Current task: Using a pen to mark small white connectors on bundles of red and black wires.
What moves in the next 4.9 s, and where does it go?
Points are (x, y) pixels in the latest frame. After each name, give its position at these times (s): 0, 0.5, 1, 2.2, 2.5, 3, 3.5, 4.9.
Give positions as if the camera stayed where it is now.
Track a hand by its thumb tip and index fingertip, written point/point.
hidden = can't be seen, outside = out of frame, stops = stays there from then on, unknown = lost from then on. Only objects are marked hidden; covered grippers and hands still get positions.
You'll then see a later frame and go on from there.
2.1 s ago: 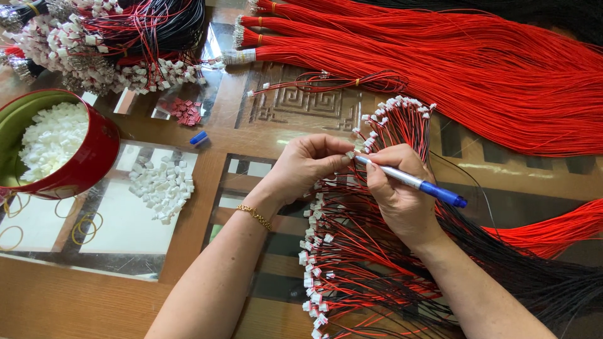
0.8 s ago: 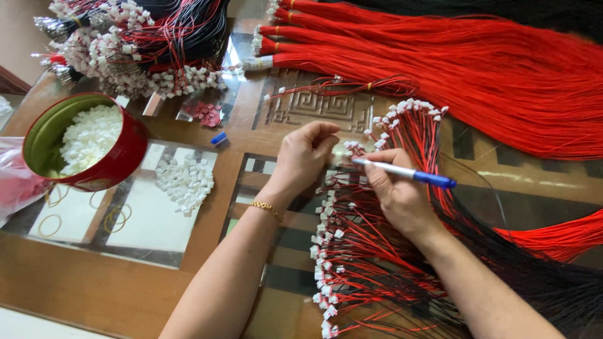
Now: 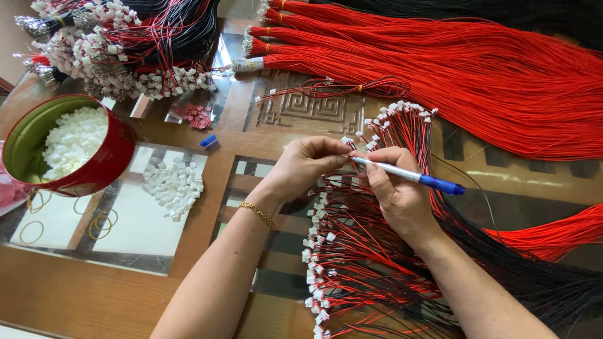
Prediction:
left hand: (344, 163)/(346, 150) (347, 162)/(347, 150) (349, 163)/(348, 150) (335, 176)/(333, 172) (333, 174)/(332, 169) (347, 164)/(346, 148) (346, 165)/(349, 150) (346, 155)/(346, 138)

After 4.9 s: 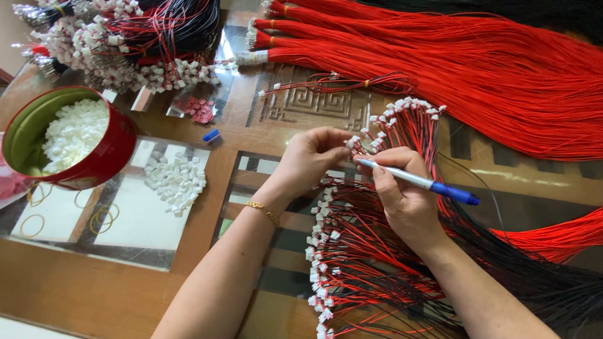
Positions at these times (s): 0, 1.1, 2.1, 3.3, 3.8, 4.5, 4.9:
blue and silver marker pen: (417, 181) (414, 177) (413, 177) (416, 165) (427, 174) (416, 178) (416, 178)
left hand: (354, 152)/(354, 135) (349, 165)/(348, 150) (352, 168)/(349, 154) (328, 194)/(320, 179) (347, 158)/(348, 142) (355, 160)/(357, 144) (356, 165)/(358, 148)
right hand: (376, 165)/(376, 162) (376, 166)/(377, 161) (373, 165)/(373, 160) (377, 156)/(378, 150) (387, 157)/(386, 153) (376, 167)/(378, 161) (374, 166)/(377, 161)

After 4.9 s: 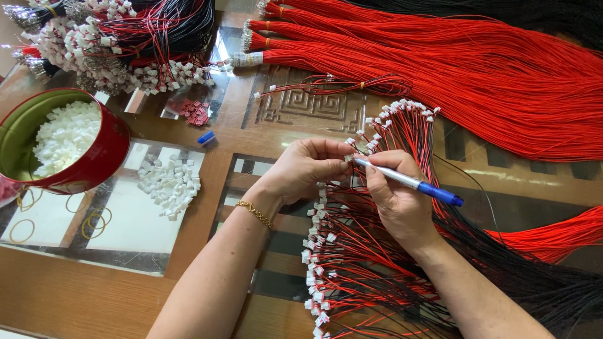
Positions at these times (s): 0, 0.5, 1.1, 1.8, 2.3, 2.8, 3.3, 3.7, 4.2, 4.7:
blue and silver marker pen: (408, 181) (413, 181) (401, 173) (418, 165) (420, 169) (409, 181) (407, 181) (406, 181) (409, 187) (405, 169)
left hand: (349, 167)/(350, 151) (347, 164)/(349, 146) (329, 184)/(329, 174) (331, 178)/(338, 173) (339, 172)/(350, 164) (345, 164)/(346, 145) (343, 164)/(345, 143) (344, 165)/(346, 142) (345, 161)/(344, 142) (329, 174)/(328, 169)
right hand: (366, 169)/(369, 164) (370, 166)/(371, 164) (362, 165)/(363, 157) (381, 156)/(378, 151) (384, 157)/(381, 152) (370, 170)/(371, 165) (368, 171)/(369, 164) (367, 171)/(369, 165) (365, 173)/(367, 168) (365, 160)/(364, 156)

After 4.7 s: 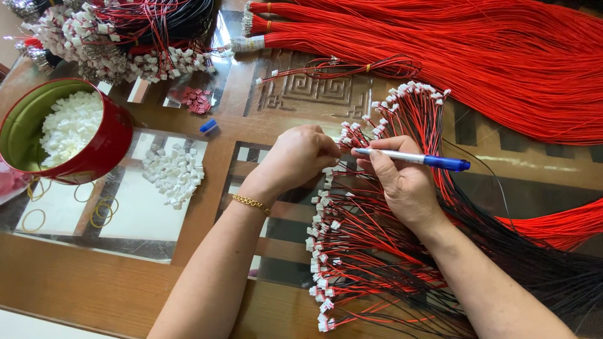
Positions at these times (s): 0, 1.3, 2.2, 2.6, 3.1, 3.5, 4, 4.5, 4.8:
blue and silver marker pen: (412, 158) (408, 174) (413, 172) (412, 163) (411, 161) (418, 170) (416, 173) stops
red and black wire with white connector: hidden (352, 155) (347, 144) hidden hidden hidden hidden hidden hidden
left hand: (334, 165)/(334, 159) (351, 158)/(354, 149) (343, 152)/(343, 141) (331, 177)/(332, 172) (335, 176)/(336, 168) (351, 156)/(354, 143) (354, 153)/(357, 144) stops
right hand: (370, 150)/(370, 145) (366, 164)/(368, 159) (366, 164)/(367, 160) (373, 153)/(375, 147) (370, 153)/(370, 146) (380, 161)/(381, 155) (377, 162)/(379, 157) stops

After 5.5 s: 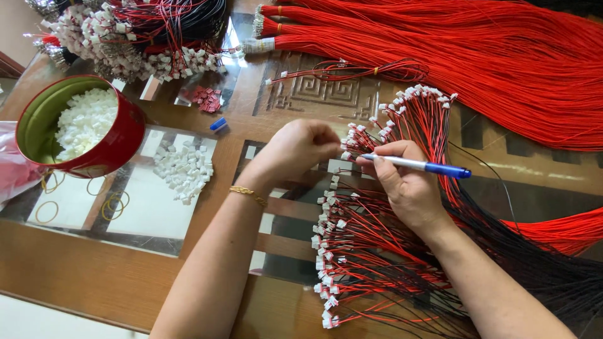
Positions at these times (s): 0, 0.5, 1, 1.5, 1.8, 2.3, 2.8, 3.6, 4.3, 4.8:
blue and silver marker pen: (415, 165) (412, 165) (418, 172) (416, 175) (415, 175) (418, 175) (414, 167) (426, 169) (418, 178) (416, 178)
left hand: (339, 155)/(336, 149) (334, 171)/(335, 167) (352, 148)/(354, 130) (356, 152)/(356, 143) (356, 153)/(357, 143) (356, 152)/(357, 143) (341, 169)/(339, 160) (353, 156)/(352, 150) (357, 157)/(359, 147) (356, 159)/(358, 149)

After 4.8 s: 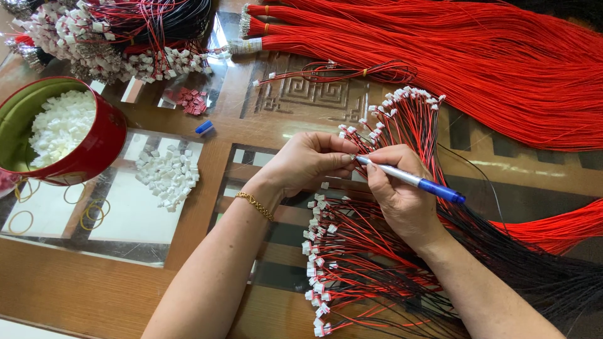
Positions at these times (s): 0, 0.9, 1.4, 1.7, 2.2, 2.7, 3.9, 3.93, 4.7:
blue and silver marker pen: (410, 179) (407, 175) (418, 168) (418, 170) (412, 176) (411, 178) (417, 160) stops
left hand: (349, 160)/(351, 150) (333, 162)/(331, 151) (342, 165)/(347, 160) (345, 151)/(348, 142) (347, 159)/(350, 150) (349, 160)/(350, 150) (337, 185)/(334, 184) (341, 183)/(337, 183) (346, 173)/(345, 164)
right hand: (369, 165)/(372, 162) (365, 168)/(366, 161) (379, 157)/(378, 151) (377, 160)/(377, 155) (372, 166)/(373, 161) (369, 166)/(371, 162) (379, 155)/(378, 149) (378, 156)/(378, 149) (384, 151)/(382, 146)

